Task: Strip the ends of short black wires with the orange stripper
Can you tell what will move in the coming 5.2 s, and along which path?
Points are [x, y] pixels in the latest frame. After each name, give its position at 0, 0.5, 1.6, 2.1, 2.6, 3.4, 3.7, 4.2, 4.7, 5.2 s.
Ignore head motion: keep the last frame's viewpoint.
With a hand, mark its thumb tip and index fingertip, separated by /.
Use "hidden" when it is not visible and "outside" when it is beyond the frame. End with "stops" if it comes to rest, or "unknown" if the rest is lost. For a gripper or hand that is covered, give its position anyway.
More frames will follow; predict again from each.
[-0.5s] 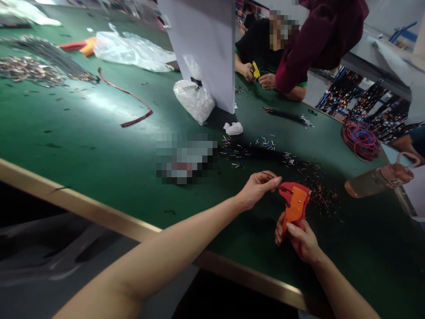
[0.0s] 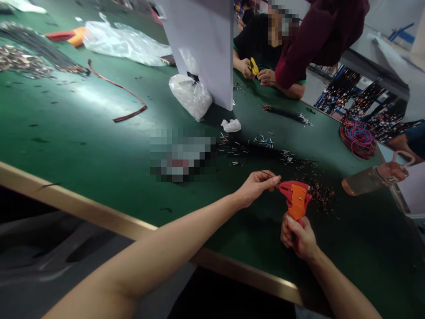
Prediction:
orange and red wire stripper: [297, 207] [302, 204] [277, 211] [283, 213] [283, 213] [277, 211] [280, 208] [299, 193] [291, 183] [289, 182]
short black wire: [264, 173] [256, 171] [248, 170] [263, 191] [266, 191] [242, 162] [242, 162] [249, 169] [250, 169] [251, 178]
left hand: [283, 179]/[277, 186] [283, 176]/[278, 183] [278, 172]/[273, 175] [291, 198]/[288, 201] [291, 204]/[291, 206] [270, 161]/[267, 165] [268, 159]/[264, 163] [278, 171]/[273, 176] [277, 170]/[271, 178] [282, 178]/[276, 185]
right hand: [286, 218]/[288, 231] [291, 219]/[284, 207] [277, 220]/[279, 202] [298, 208]/[294, 206] [294, 210]/[290, 212] [280, 225]/[281, 206] [282, 214]/[283, 202] [294, 205]/[290, 194] [287, 192]/[285, 186] [280, 199]/[280, 188]

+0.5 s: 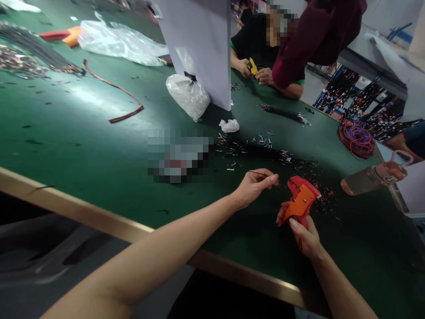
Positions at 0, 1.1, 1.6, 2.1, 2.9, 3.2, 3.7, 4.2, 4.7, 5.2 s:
orange and red wire stripper: [300, 205] [275, 211] [282, 213] [282, 213] [276, 212] [279, 208] [298, 193] [290, 183] [288, 183] [292, 185]
short black wire: [254, 172] [246, 170] [261, 191] [264, 192] [240, 163] [240, 162] [247, 169] [248, 169] [249, 179] [251, 179]
left hand: [282, 177]/[277, 184] [277, 173]/[272, 176] [289, 198]/[287, 201] [289, 204]/[290, 206] [269, 161]/[265, 166] [266, 159]/[262, 164] [276, 171]/[272, 176] [275, 171]/[270, 178] [280, 178]/[274, 186] [280, 180]/[276, 187]
right hand: [290, 220]/[283, 208] [276, 220]/[278, 202] [297, 208]/[292, 207] [293, 211]/[289, 213] [279, 225]/[280, 207] [281, 215]/[282, 202] [292, 205]/[289, 195] [286, 193]/[283, 186] [279, 200]/[279, 189] [280, 198]/[278, 195]

